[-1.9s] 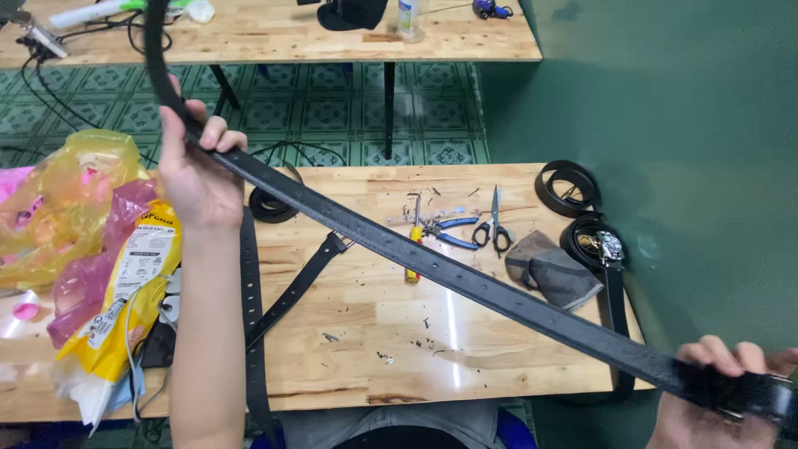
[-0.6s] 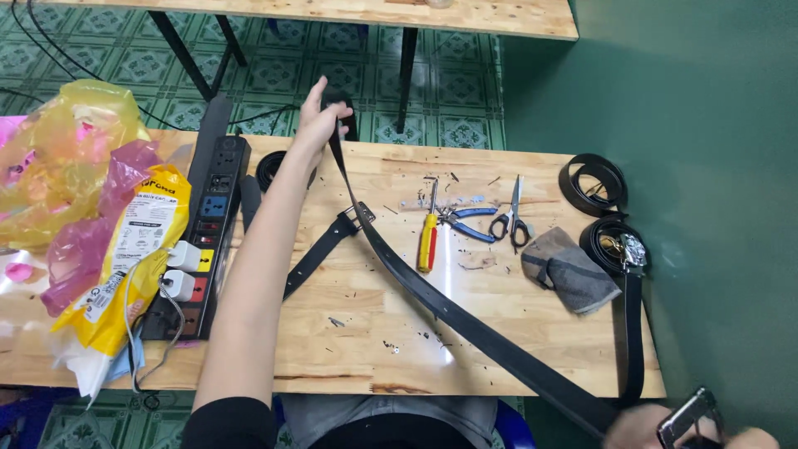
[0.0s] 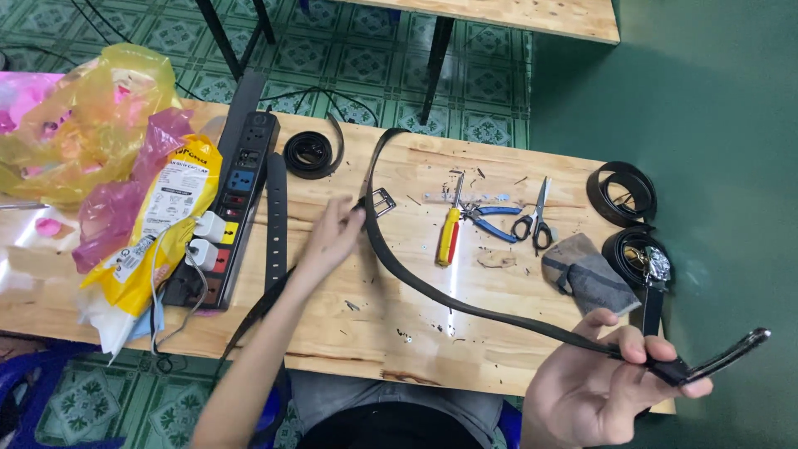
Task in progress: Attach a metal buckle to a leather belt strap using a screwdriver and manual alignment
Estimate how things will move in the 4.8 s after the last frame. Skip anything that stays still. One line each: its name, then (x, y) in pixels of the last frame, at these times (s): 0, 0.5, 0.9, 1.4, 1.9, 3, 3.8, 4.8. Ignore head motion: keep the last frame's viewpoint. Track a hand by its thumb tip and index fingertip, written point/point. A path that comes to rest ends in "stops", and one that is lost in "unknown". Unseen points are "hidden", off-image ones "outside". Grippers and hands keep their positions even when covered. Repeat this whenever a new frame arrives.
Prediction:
black leather belt strap: (405, 277) (385, 295) (348, 307) (412, 197) (416, 150) (414, 155) (420, 154) (426, 153)
metal buckle with black leather tab: (723, 357) (599, 382) (543, 367) (423, 304) (411, 219) (398, 216) (403, 211) (407, 205)
yellow and red screwdriver: (450, 226) (450, 226) (450, 226) (450, 226) (450, 226) (447, 208) (466, 213) (464, 211)
left hand: (361, 211)/(352, 198) (444, 371)/(464, 338) (417, 346)/(407, 333) (416, 217)/(417, 181) (415, 179)/(425, 166) (397, 184)/(406, 180) (407, 185)/(410, 173) (407, 186)/(411, 172)
right hand: (638, 365)/(699, 388) (559, 418)/(605, 417) (519, 372)/(531, 369) (431, 305)/(443, 297) (420, 216)/(423, 210) (447, 228)/(431, 224) (458, 234)/(468, 232) (464, 228)/(487, 225)

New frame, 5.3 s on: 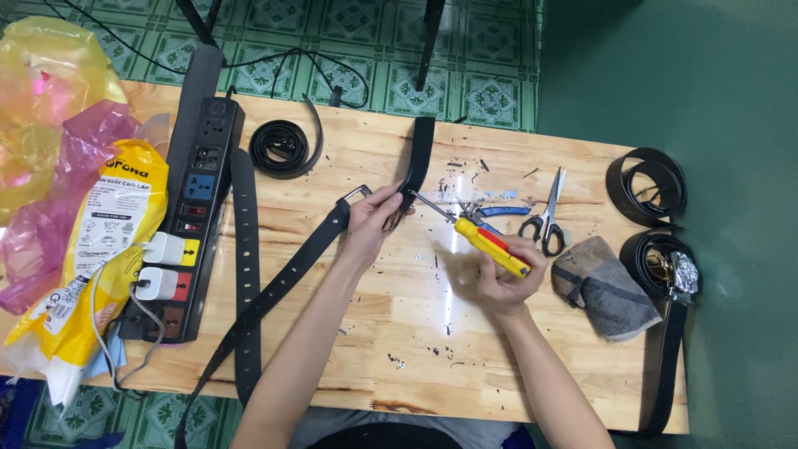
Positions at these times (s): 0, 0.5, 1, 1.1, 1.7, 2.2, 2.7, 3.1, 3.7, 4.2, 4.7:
left hand: (402, 198)/(403, 182) (404, 194)/(409, 188) (400, 195)/(404, 188) (405, 199)/(409, 190) (415, 200)/(416, 191) (404, 196)/(409, 192) (395, 194)/(398, 189) (392, 189)/(400, 193) (401, 193)/(405, 194) (404, 196)/(403, 191) (407, 200)/(408, 198)
right hand: (483, 250)/(513, 253) (490, 240)/(518, 244) (519, 244)/(517, 228) (520, 241)/(518, 226) (534, 222)/(510, 225) (527, 232)/(514, 223) (504, 232)/(496, 222) (514, 226)/(498, 222) (495, 233)/(523, 216) (508, 232)/(516, 215) (517, 228)/(522, 218)

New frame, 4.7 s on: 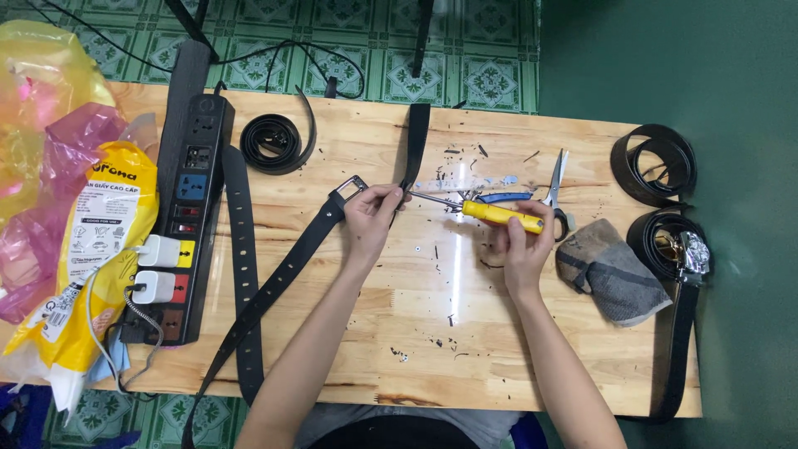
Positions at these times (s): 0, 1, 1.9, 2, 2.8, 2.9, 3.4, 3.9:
yellow and red screwdriver: (484, 212) (475, 218) (474, 217) (474, 219) (470, 221) (467, 224) (478, 217) (476, 219)
right hand: (517, 216)/(521, 205) (504, 222)/(521, 201) (518, 215)/(509, 201) (506, 223)/(517, 194) (496, 231)/(515, 197) (496, 225)/(495, 205) (503, 213)/(508, 206) (502, 227)/(515, 199)

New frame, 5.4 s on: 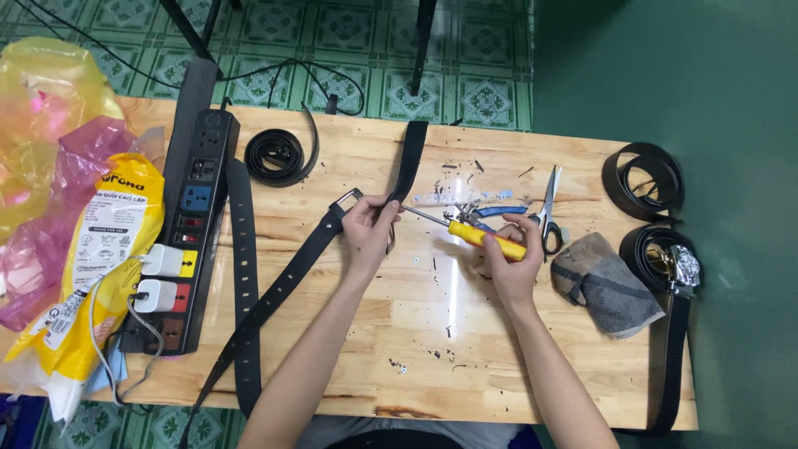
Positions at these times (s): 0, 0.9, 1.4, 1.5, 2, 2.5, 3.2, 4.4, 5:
black leather belt strap: (410, 157) (410, 159) (410, 158) (410, 158) (409, 158) (405, 158) (402, 159) (446, 175) (445, 175)
metal buckle with black leather tab: (389, 237) (392, 238) (392, 237) (393, 238) (392, 236) (389, 233) (385, 234) (430, 268) (430, 271)
yellow and red screwdriver: (470, 233) (470, 237) (469, 235) (468, 235) (467, 237) (490, 230) (453, 235) (447, 255) (447, 255)
left hand: (397, 205)/(395, 205) (395, 205)/(392, 205) (396, 201)/(392, 205) (397, 202)/(391, 204) (395, 203)/(389, 205) (390, 198)/(388, 200) (382, 196)/(382, 199) (445, 248)/(445, 241) (446, 250)/(445, 238)
right hand: (489, 234)/(506, 216) (477, 247)/(501, 219) (482, 241)/(500, 220) (495, 233)/(499, 220) (488, 234)/(494, 221) (508, 237)/(512, 231) (453, 250)/(459, 233) (453, 246)/(453, 243) (450, 249)/(451, 245)

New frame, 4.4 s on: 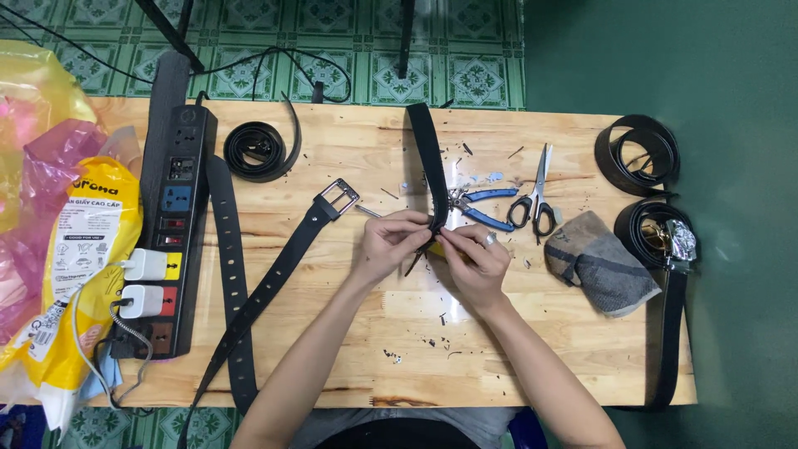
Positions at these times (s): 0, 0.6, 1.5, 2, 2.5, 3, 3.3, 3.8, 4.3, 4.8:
metal buckle with black leather tab: (418, 256) (418, 258) (405, 250) (397, 245) (397, 244) (396, 245) (397, 245) (404, 251) (402, 242) (405, 262)
left hand: (433, 234)/(433, 228) (434, 237)/(433, 225) (421, 221)/(418, 213) (410, 210)/(411, 207) (410, 209)/(410, 209) (413, 210)/(411, 209) (410, 211)/(409, 209) (427, 225)/(422, 213) (420, 226)/(416, 213) (431, 265)/(434, 244)
right hand: (440, 232)/(439, 230) (437, 236)/(437, 232) (459, 228)/(463, 226) (457, 224)/(454, 219) (473, 214)/(473, 208) (468, 218)/(474, 202) (471, 219)/(474, 199) (459, 223)/(459, 208) (434, 242)/(428, 236) (452, 229)/(459, 192)

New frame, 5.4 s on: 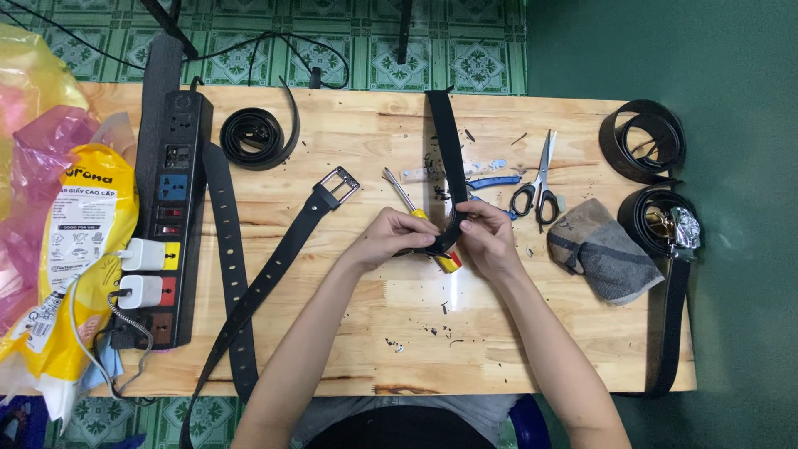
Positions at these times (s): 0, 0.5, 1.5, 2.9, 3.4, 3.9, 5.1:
metal buckle with black leather tab: (409, 249) (413, 247) (410, 232) (413, 238) (406, 233) (407, 235) (414, 249)
left hand: (434, 241)/(439, 235) (436, 239)/(439, 242) (435, 222)/(437, 221) (428, 213)/(431, 214) (415, 202)/(422, 207) (413, 196)/(421, 201) (441, 235)/(443, 226)
right hand: (461, 226)/(458, 208) (457, 232)/(454, 212) (443, 231)/(454, 202) (464, 218)/(475, 202) (466, 220)/(467, 191) (455, 222)/(447, 204) (441, 232)/(439, 218)

